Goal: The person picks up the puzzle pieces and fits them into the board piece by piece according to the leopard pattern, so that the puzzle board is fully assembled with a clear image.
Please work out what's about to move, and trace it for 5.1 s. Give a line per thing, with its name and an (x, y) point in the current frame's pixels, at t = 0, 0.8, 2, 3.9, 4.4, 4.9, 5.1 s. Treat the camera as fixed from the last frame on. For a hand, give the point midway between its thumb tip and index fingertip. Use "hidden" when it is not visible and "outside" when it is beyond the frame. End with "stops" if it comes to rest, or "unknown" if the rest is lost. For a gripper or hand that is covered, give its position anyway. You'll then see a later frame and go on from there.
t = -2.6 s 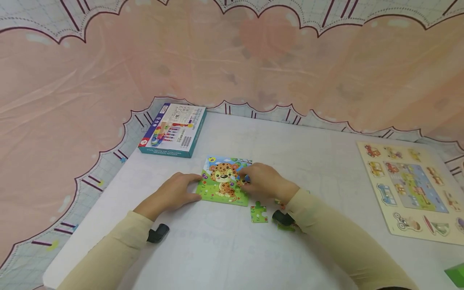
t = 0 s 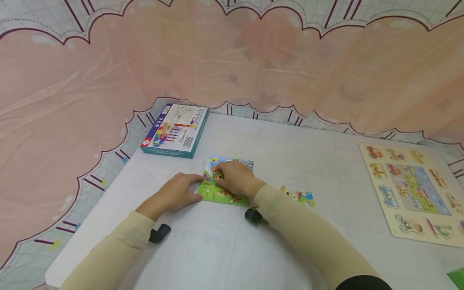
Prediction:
right hand: (210, 175) (208, 175) (228, 177) (246, 201) (247, 202) (250, 202) (252, 204)

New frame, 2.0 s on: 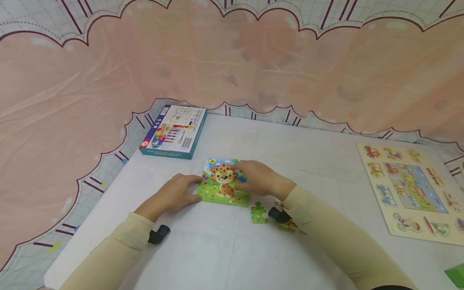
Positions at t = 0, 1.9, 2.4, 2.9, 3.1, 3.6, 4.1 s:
right hand: (226, 177) (245, 201) (246, 202) (249, 202) (251, 204) (265, 195) (278, 192)

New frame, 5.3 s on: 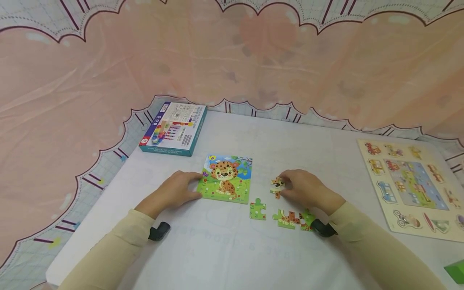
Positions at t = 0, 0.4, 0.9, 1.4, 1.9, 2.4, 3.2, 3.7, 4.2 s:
leopard face jigsaw piece: (278, 186) (272, 182) (259, 180) (249, 178) (241, 177) (232, 177) (226, 177) stops
right hand: (275, 185) (270, 180) (257, 177) (247, 176) (237, 178) (230, 174) (225, 176) stops

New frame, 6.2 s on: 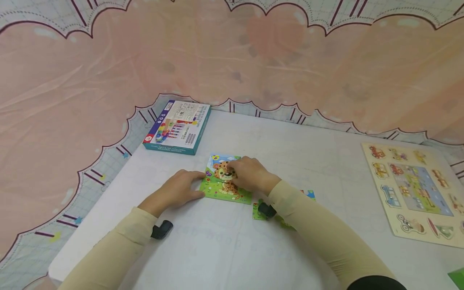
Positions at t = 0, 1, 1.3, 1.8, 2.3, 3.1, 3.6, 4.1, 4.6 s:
right hand: (224, 175) (222, 173) (223, 174) (221, 173) (222, 172) (222, 175) (222, 173) (241, 170) (266, 177)

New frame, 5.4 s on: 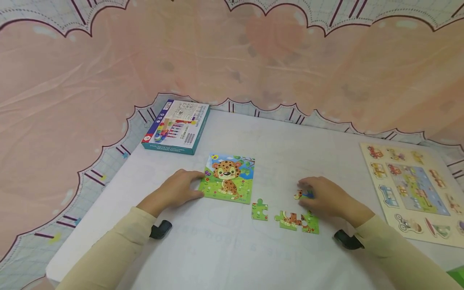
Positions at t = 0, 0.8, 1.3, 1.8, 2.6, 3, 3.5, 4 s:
blue and green jigsaw edge piece: (305, 194) (305, 196) (304, 194) (295, 189) (275, 182) (263, 178) (249, 175) (244, 176)
right hand: (294, 192) (303, 195) (302, 194) (293, 190) (273, 182) (261, 179) (249, 176) (242, 176)

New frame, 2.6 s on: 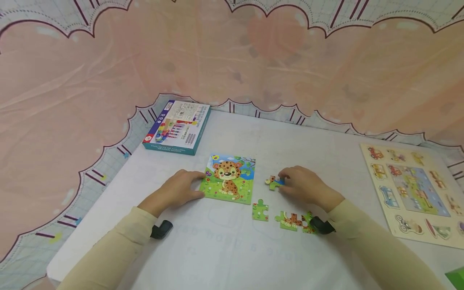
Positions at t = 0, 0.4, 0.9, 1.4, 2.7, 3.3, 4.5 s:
blue and green jigsaw edge piece: (276, 182) (263, 178) (250, 176) (245, 176) stops
right hand: (274, 183) (262, 179) (249, 176) (243, 176) (238, 178) (238, 178) (254, 206)

